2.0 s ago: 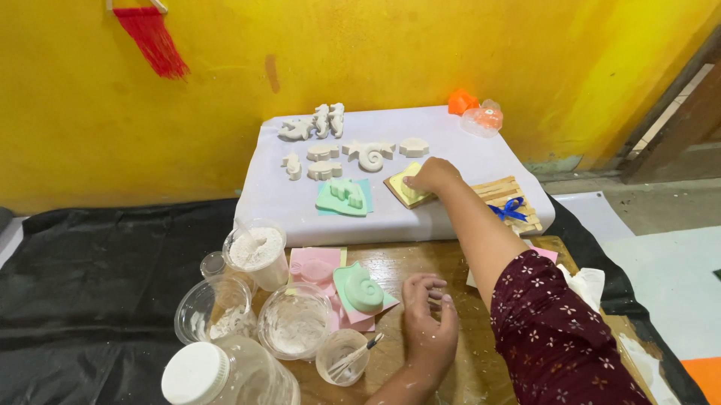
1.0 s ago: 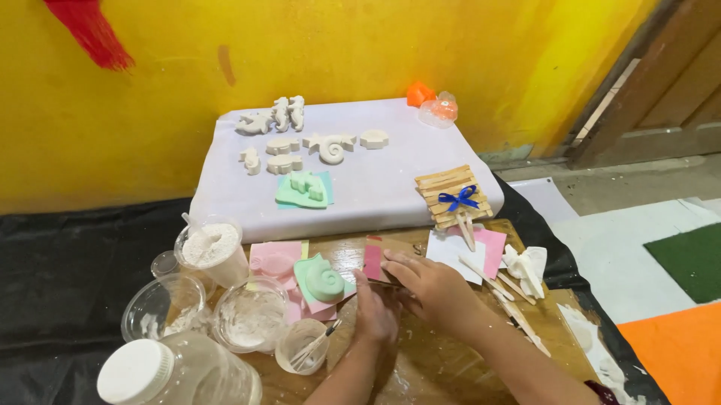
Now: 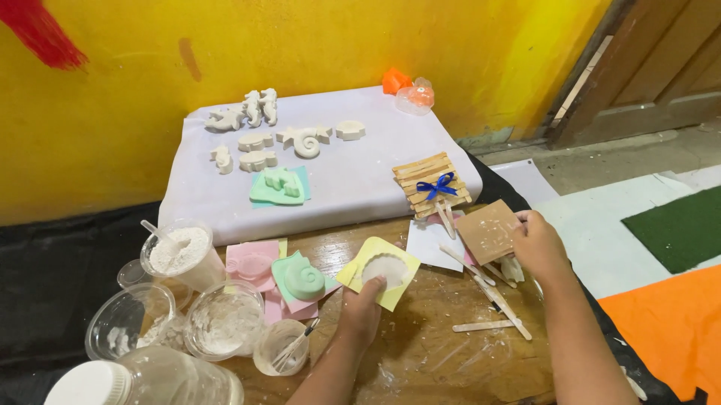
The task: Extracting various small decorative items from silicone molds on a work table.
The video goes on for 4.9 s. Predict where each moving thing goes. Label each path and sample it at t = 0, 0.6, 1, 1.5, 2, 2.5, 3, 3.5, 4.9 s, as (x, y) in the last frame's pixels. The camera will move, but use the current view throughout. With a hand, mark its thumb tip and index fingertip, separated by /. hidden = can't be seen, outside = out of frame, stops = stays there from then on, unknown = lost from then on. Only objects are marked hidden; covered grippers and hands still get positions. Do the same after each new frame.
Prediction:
yellow silicone shell mold: (380, 271) (369, 266) (368, 266) (368, 266) (368, 267) (369, 266) (363, 264) (371, 264) (382, 252)
brown cardboard square: (489, 232) (476, 231) (458, 240) (466, 241) stops
white plaster scallop shell: (385, 270) (374, 265) (374, 265) (373, 265) (373, 266) (374, 265) (369, 266) (376, 267) (389, 257)
left hand: (382, 280)/(390, 284) (370, 271)/(368, 259) (369, 270)/(368, 258) (367, 269)/(367, 257) (369, 270)/(368, 256) (370, 274)/(370, 265) (343, 254)/(361, 264) (353, 254)/(355, 261) (380, 260)/(379, 248)
right hand: (522, 229)/(511, 224) (507, 228)/(505, 213) (486, 231)/(480, 221) (483, 265)/(480, 253) (517, 307)/(523, 313) (492, 324)/(500, 295) (385, 260)/(385, 254) (399, 254)/(402, 261) (417, 242)/(419, 250)

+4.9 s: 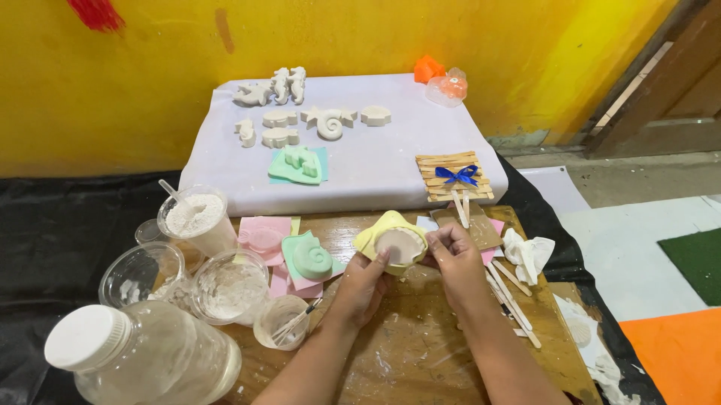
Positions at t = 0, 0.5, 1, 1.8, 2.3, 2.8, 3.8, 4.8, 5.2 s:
yellow silicone shell mold: (391, 240) (395, 238) (405, 236) (434, 234) (431, 233) (425, 244) (425, 255) (417, 246) (415, 242)
white plaster scallop shell: (398, 245) (403, 250) (387, 244) (397, 246) (375, 237) (390, 262) (386, 257) (374, 252) (368, 248)
left hand: (388, 246)/(389, 236) (394, 249)/(392, 236) (406, 258)/(390, 234) (390, 253)/(397, 239) (362, 247)/(371, 231) (373, 253)/(395, 245) (372, 250)/(382, 246) (357, 247)/(373, 237) (351, 247)/(371, 237)
right hand: (428, 234)/(430, 242) (428, 234)/(432, 242) (416, 244)/(418, 248) (469, 223)/(460, 226) (453, 220)/(448, 219) (436, 236)/(436, 219) (448, 223)/(433, 220) (422, 236)/(426, 248) (462, 222)/(428, 226)

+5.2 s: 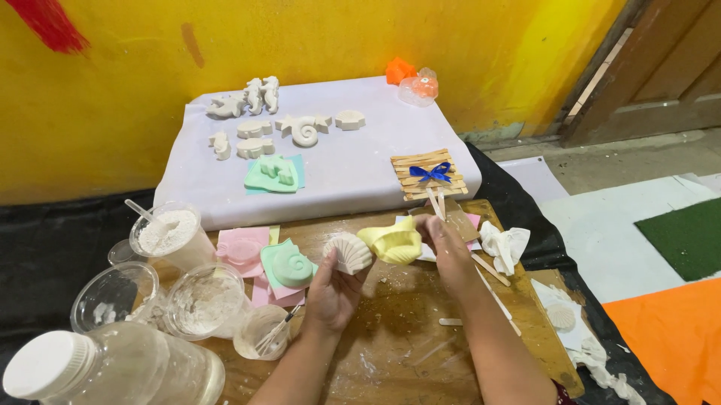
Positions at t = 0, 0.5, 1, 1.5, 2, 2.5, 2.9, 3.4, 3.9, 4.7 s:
yellow silicone shell mold: (392, 242) (402, 236) (403, 233) (411, 232) (404, 234) (393, 233) (395, 226) (381, 215) (389, 217) (387, 216)
white plaster scallop shell: (348, 252) (364, 260) (364, 255) (383, 267) (372, 261) (358, 253) (362, 255) (356, 250) (366, 255) (366, 255)
left hand: (330, 252)/(350, 241) (349, 254)/(364, 247) (352, 251)/(359, 244) (374, 262)/(382, 258) (360, 253)/(373, 252) (341, 249)/(359, 240) (346, 252)/(366, 243) (338, 251)/(356, 239) (349, 252)/(367, 243) (348, 251)/(369, 242)
right hand: (436, 219)/(404, 225) (403, 241)/(414, 227) (404, 243)/(420, 229) (412, 235)/(428, 228) (417, 230)/(421, 214) (398, 260)/(399, 219) (398, 246)/(403, 215) (399, 243)/(403, 216) (408, 231)/(415, 212) (407, 230)/(417, 212)

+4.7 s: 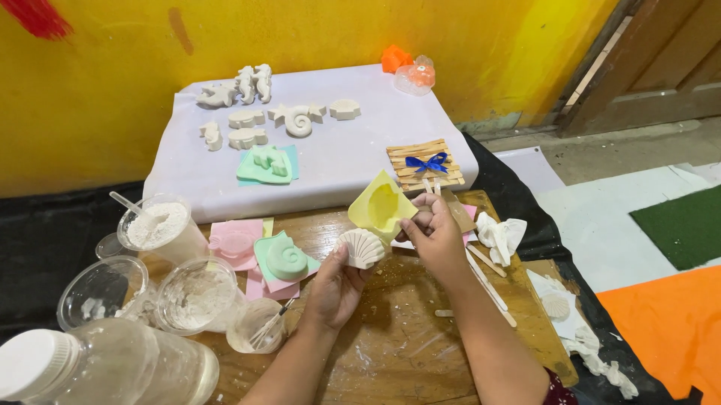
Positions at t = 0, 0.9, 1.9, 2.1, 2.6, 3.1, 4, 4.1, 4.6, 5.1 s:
yellow silicone shell mold: (382, 207) (376, 213) (370, 207) (373, 209) (292, 219) (281, 229) stops
white plaster scallop shell: (360, 247) (367, 251) (356, 244) (365, 249) (360, 246) (356, 244) (346, 240) (346, 241) (348, 242) (355, 246)
wooden craft stick: hidden hidden hidden hidden hidden hidden (478, 274) (477, 274) (475, 269) (376, 219)
left hand: (342, 243)/(363, 234) (350, 246)/(368, 240) (341, 239)/(354, 233) (353, 241)/(363, 238) (369, 249)/(373, 249) (373, 251)/(369, 244) (339, 243)/(344, 236) (338, 244)/(344, 235) (340, 244)/(345, 236) (347, 245)/(355, 235)
right hand: (402, 222)/(412, 203) (406, 213)/(394, 221) (406, 219)/(400, 224) (394, 230)/(386, 220) (310, 215)/(319, 219) (321, 210)/(337, 219) (485, 286)/(479, 287) (494, 293)/(489, 291) (490, 279)/(482, 268) (393, 224)/(396, 212)

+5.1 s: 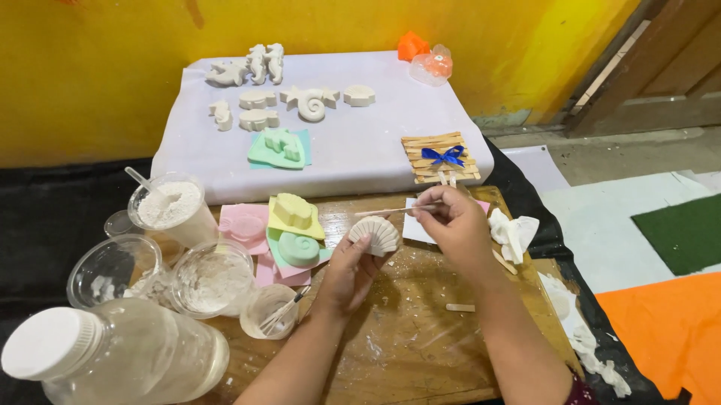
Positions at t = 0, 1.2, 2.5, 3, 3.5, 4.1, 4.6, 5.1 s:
white plaster scallop shell: (374, 235) (361, 228) (391, 240) (402, 238) (397, 234) (382, 223) (388, 224) (399, 230)
wooden craft stick: (397, 209) (389, 216) (437, 199) (446, 198) (440, 199) (447, 199) (443, 200) (437, 205)
left hand: (367, 234)/(374, 224) (355, 228)/(364, 215) (403, 251)/(390, 226) (384, 239)/(390, 231) (388, 244)/(387, 230) (370, 232)/(368, 219) (377, 235)/(373, 222) (391, 243)/(386, 228)
right hand: (414, 215)/(417, 203) (408, 224)/(411, 229) (400, 245)/(429, 229) (408, 236)/(434, 223) (403, 243)/(430, 221) (421, 221)/(439, 222) (408, 231)/(434, 222) (397, 237)/(427, 225)

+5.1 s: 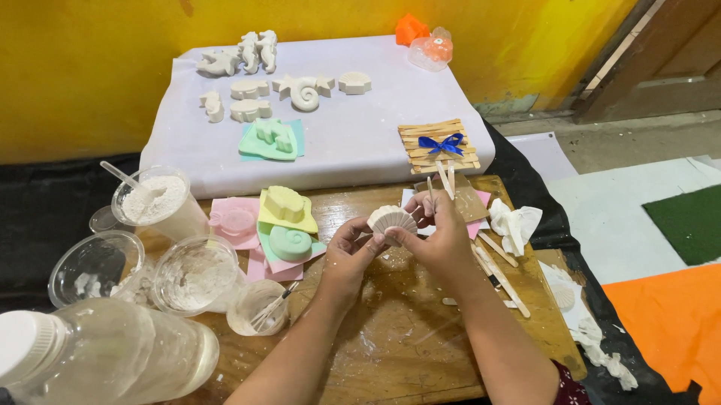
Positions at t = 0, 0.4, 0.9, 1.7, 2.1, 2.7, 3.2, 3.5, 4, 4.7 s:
wooden craft stick: (431, 197) (443, 201) (456, 194) (438, 221) (434, 221) (434, 219) (467, 211) (442, 221) (450, 215) (423, 232)
left hand: (384, 237)/(380, 221) (379, 234)/(376, 218) (378, 236)/(377, 220) (369, 229)/(368, 215) (371, 231)/(369, 219) stops
right hand: (390, 231)/(421, 218) (410, 213)/(439, 224) (437, 198)/(448, 217) (414, 218)/(411, 220) (408, 221)/(408, 224) (408, 220)/(410, 222) (449, 202)/(442, 200) (426, 203)/(412, 207) (430, 199)/(443, 210) (375, 248)/(416, 223)

